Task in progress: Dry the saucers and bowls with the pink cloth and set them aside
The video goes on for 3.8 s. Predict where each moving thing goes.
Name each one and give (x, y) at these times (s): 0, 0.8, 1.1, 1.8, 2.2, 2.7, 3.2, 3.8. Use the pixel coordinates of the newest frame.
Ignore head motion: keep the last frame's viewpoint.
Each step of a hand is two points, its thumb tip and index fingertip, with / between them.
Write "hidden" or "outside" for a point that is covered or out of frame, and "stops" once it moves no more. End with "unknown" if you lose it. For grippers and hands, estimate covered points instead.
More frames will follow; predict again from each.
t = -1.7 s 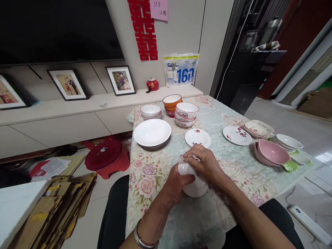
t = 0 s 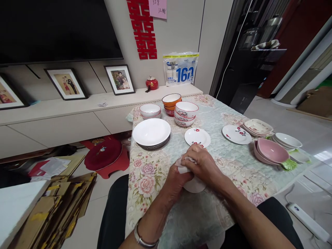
white saucer with red flowers: (192, 174) (190, 166) (190, 167) (184, 163) (185, 163) stops
pink cloth: (185, 165) (212, 181) (216, 173) (198, 174) (205, 179) (200, 180) (199, 180) (204, 176)
left hand: (196, 174)/(194, 162) (191, 168)/(187, 153) (191, 170)/(187, 154) (185, 162)/(182, 151) (179, 155)/(180, 150) (179, 155)/(181, 151) (179, 155)/(181, 149) (181, 155)/(183, 149)
right hand: (183, 160)/(182, 164) (195, 145)/(194, 147) (219, 135)/(214, 135) (191, 167)/(182, 166) (195, 162)/(194, 164) (191, 165)/(192, 168) (189, 164)/(190, 168) (192, 153)/(194, 156)

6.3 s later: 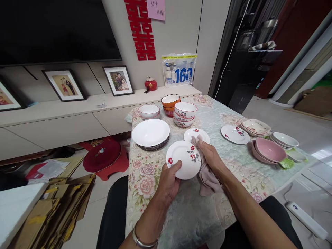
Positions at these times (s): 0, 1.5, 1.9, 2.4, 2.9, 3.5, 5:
pink cloth: (207, 176) (203, 176) (204, 176) (197, 176) (193, 173) (201, 174) (202, 170)
left hand: (184, 160)/(179, 152) (178, 156)/(184, 151) (176, 155)/(184, 152) (174, 154)/(185, 153) (171, 153)/(187, 154) (174, 154)/(180, 150) (184, 162)/(174, 147)
right hand: (198, 141)/(193, 147) (193, 155)/(191, 155) (193, 161)/(192, 163) (189, 167)/(190, 171) (187, 171)/(186, 176) (195, 158)/(193, 159) (192, 153)/(191, 152)

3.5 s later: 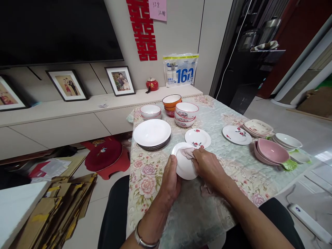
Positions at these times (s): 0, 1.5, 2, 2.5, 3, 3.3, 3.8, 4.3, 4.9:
white saucer with red flowers: (186, 160) (183, 158) (181, 156) (188, 164) (189, 163) (186, 159) (189, 166) (185, 156) (184, 155)
pink cloth: (202, 174) (204, 170) (204, 172) (209, 174) (209, 174) (207, 173) (209, 174) (207, 174) (204, 173)
left hand: (176, 154)/(182, 150) (185, 162)/(175, 147) (184, 160)/(173, 147) (188, 164)/(182, 152) (187, 166)/(181, 152) (186, 162)/(178, 150) (190, 169)/(186, 155) (185, 163)/(176, 149) (187, 164)/(177, 147)
right hand: (196, 158)/(195, 159) (193, 153)/(192, 152) (192, 152)/(192, 153) (196, 148)/(201, 153) (196, 149)/(199, 152) (196, 148)/(200, 152) (195, 150)/(199, 153) stops

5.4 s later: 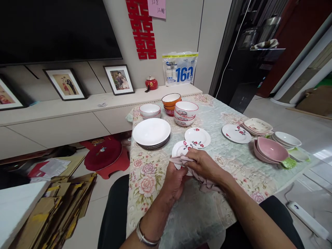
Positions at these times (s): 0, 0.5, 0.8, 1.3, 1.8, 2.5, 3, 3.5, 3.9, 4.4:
white saucer with red flowers: (186, 158) (190, 162) (193, 165) (194, 166) (196, 168) (196, 171) (195, 167) (191, 166) (189, 169) (189, 171)
pink cloth: (197, 174) (196, 174) (199, 165) (199, 163) (197, 159) (183, 157) (208, 173) (207, 173) (205, 174) (205, 174)
left hand: (192, 168)/(183, 150) (196, 173)/(192, 158) (197, 176)/(192, 155) (198, 179)/(194, 154) (199, 181)/(197, 159) (199, 183)/(199, 164) (192, 177)/(192, 153) (188, 165)/(187, 152) (182, 162)/(183, 158) (181, 163)/(183, 160)
right hand: (185, 161)/(185, 165) (184, 163)/(186, 167) (190, 152)/(188, 150) (192, 149)/(188, 145) (191, 151)/(188, 150) (185, 157)/(182, 159) (193, 147)/(199, 153) (193, 148)/(192, 153) (191, 152)/(191, 155) (190, 153)/(191, 157)

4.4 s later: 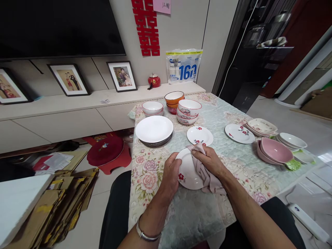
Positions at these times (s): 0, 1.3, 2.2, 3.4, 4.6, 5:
white saucer with red flowers: (191, 169) (195, 178) (191, 166) (195, 172) (194, 168) (191, 162)
pink cloth: (207, 173) (199, 168) (211, 175) (211, 174) (213, 176) (213, 175)
left hand: (183, 161)/(185, 157) (194, 162)/(194, 159) (186, 158)/(186, 151) (195, 163)/(191, 157) (197, 164)/(195, 159) (191, 160)/(187, 151)
right hand: (193, 151)/(193, 155) (189, 156)/(185, 156) (199, 146)/(201, 156) (197, 149)/(196, 155) (198, 150)/(196, 153) (199, 146)/(197, 150)

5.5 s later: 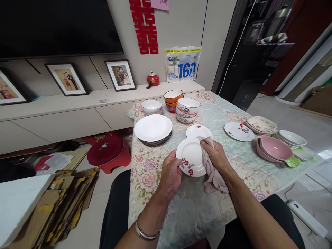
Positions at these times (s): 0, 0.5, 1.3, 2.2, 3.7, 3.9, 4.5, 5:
white saucer with red flowers: (192, 157) (192, 168) (187, 160) (191, 164) (190, 162) (189, 162) stops
pink cloth: (213, 172) (211, 173) (213, 171) (197, 175) (184, 167) (196, 161) (194, 157) (193, 155)
left hand: (185, 161)/(185, 149) (193, 160)/(191, 153) (184, 156)/(180, 149) (179, 150)/(187, 151) (178, 151)/(184, 150) (177, 151)/(183, 149) (180, 153)/(179, 151) (180, 150)/(183, 147)
right hand: (201, 142)/(199, 146) (194, 148)/(194, 153) (202, 143)/(199, 139) (186, 161)/(184, 163) (184, 165)/(185, 166) (191, 153)/(192, 154) stops

